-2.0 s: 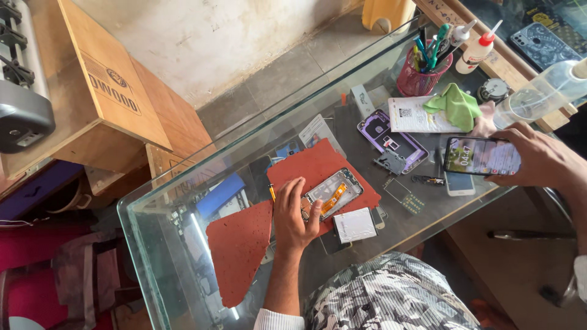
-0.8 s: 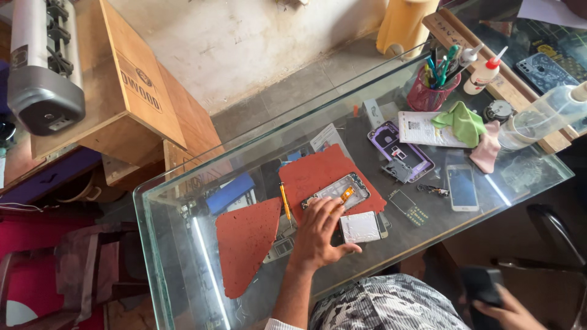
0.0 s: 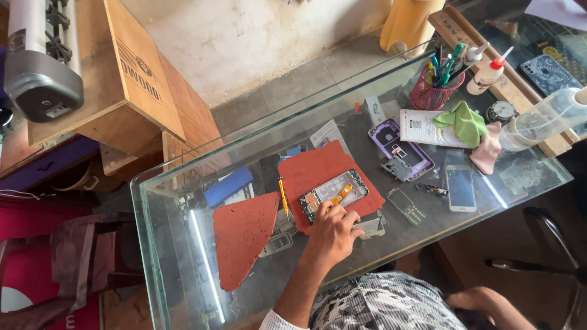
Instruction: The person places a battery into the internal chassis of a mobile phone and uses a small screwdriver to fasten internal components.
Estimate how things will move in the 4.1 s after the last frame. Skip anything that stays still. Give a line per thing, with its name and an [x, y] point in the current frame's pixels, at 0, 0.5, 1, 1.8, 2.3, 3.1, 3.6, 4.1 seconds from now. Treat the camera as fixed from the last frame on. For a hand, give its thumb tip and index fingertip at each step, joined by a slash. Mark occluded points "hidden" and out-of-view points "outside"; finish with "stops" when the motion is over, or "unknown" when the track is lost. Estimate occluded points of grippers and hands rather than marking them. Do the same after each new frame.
white phone battery: [367, 223] [358, 213] [355, 201] [357, 192] [343, 199] [335, 203] stops
left hand: [364, 233]/[357, 223] [359, 220]/[345, 214] [345, 214]/[343, 212] [327, 228]/[321, 219] [325, 227]/[320, 221] [328, 224]/[321, 222] stops
right hand: [438, 304]/[433, 298] [442, 290]/[445, 296] [362, 221]/[345, 190] [376, 202]/[353, 184] [361, 210]/[336, 198] [351, 220]/[332, 210] [359, 211]/[340, 196] [356, 204]/[341, 189]

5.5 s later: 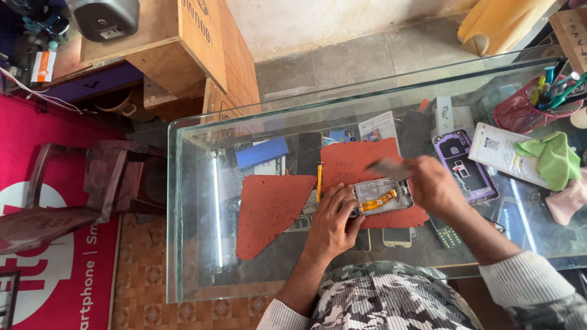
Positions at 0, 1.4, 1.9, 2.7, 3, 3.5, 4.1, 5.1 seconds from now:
white phone battery: [389, 169] [429, 167] stops
left hand: [364, 216]/[354, 203] [363, 214]/[364, 203] [362, 215]/[364, 203] [362, 214]/[365, 201] [362, 206]/[366, 196] [385, 196]/[395, 190] [364, 202]/[381, 200] [351, 212]/[362, 200]
right hand: [411, 179]/[405, 174] [378, 223]/[377, 196] [380, 223]/[375, 198] [375, 220]/[370, 198] [375, 228]/[372, 207] [375, 232]/[382, 230] [400, 210]/[400, 186] [378, 222]/[369, 198]

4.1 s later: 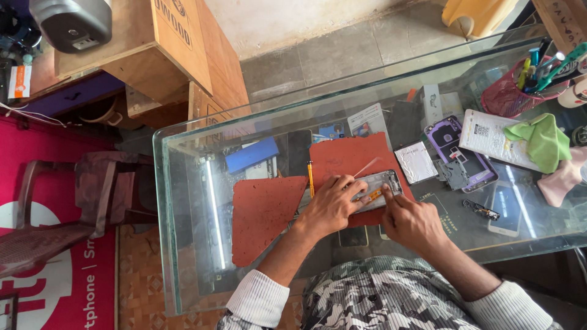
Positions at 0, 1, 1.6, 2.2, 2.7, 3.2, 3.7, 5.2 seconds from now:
open phone chassis: [369, 192] [365, 194] [363, 194] [359, 197] stops
left hand: [352, 203]/[369, 200] [339, 214]/[349, 201] [340, 206]/[344, 196] [330, 209]/[335, 192] [331, 210]/[335, 192] [329, 210]/[334, 190] [325, 208]/[330, 187] [338, 212]/[342, 209]
right hand: [388, 209]/[386, 185] [368, 222]/[357, 199] [368, 216]/[361, 200] [349, 208]/[349, 201] [356, 203]/[350, 203] [350, 208]/[337, 209] [348, 210]/[335, 207] [356, 214]/[357, 207]

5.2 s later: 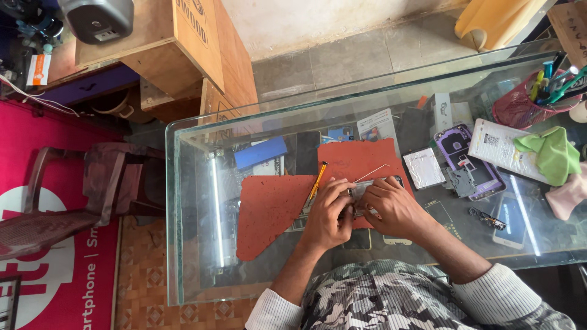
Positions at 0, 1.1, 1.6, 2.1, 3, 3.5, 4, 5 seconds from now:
open phone chassis: [370, 196] [376, 195] [374, 193] [374, 193] [365, 196] [364, 199] [369, 197] [365, 180]
orange flex ribbon cable: hidden [412, 186] [414, 185] [412, 187] [365, 205] [366, 204] [366, 202] [363, 185]
left hand: [348, 209]/[352, 206] [375, 178]/[377, 184] [379, 197]/[379, 189] [376, 200]/[377, 199] [350, 209]/[349, 205] [354, 209]/[348, 207] [356, 222]/[347, 198] [350, 202]/[343, 179]
right hand: [365, 213]/[366, 206] [414, 186]/[411, 188] [426, 181]/[415, 189] [423, 183]/[413, 192] [370, 214]/[364, 202] [384, 210]/[373, 202] [374, 216]/[364, 206] [372, 202]/[358, 194]

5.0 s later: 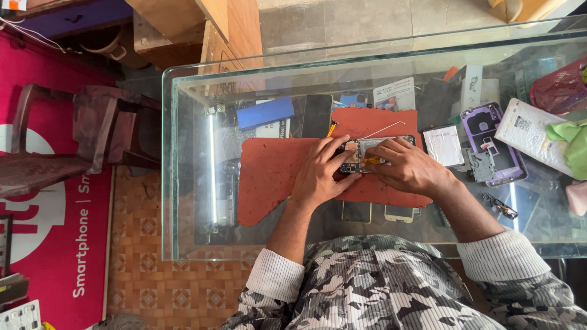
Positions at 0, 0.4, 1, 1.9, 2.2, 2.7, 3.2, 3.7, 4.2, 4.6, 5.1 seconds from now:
left hand: [357, 176]/[352, 152] [357, 176]/[352, 151] [356, 176]/[351, 150] [360, 177]/[353, 159] [359, 176]/[355, 166] [362, 174]/[359, 162] [360, 173]/[356, 162] [359, 176]/[356, 164] [358, 177]/[356, 170] [356, 184]/[355, 172] [336, 175]/[343, 167]
right hand: [380, 179]/[366, 169] [376, 177]/[365, 169] [371, 177]/[373, 174] [371, 171]/[366, 162] [371, 172]/[365, 155] [372, 172]/[366, 157] [371, 170]/[365, 157] [373, 170]/[368, 162] [372, 172]/[366, 161] stops

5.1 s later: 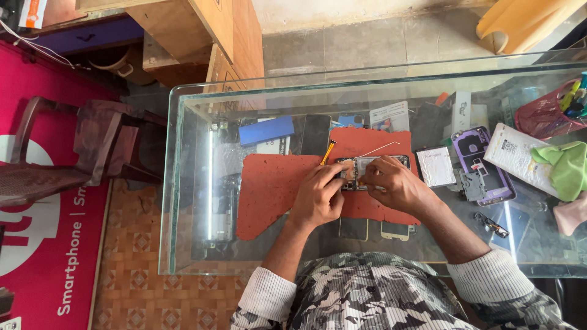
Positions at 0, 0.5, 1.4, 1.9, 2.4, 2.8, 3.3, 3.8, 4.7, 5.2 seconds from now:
left hand: [336, 190]/[343, 182] [335, 190]/[343, 183] [337, 188]/[346, 180] [338, 186]/[343, 179] [337, 187]/[342, 181] [338, 187]/[342, 180] [340, 186]/[346, 178] [343, 184]/[351, 173] [340, 186]/[342, 178] [336, 188]/[335, 183]

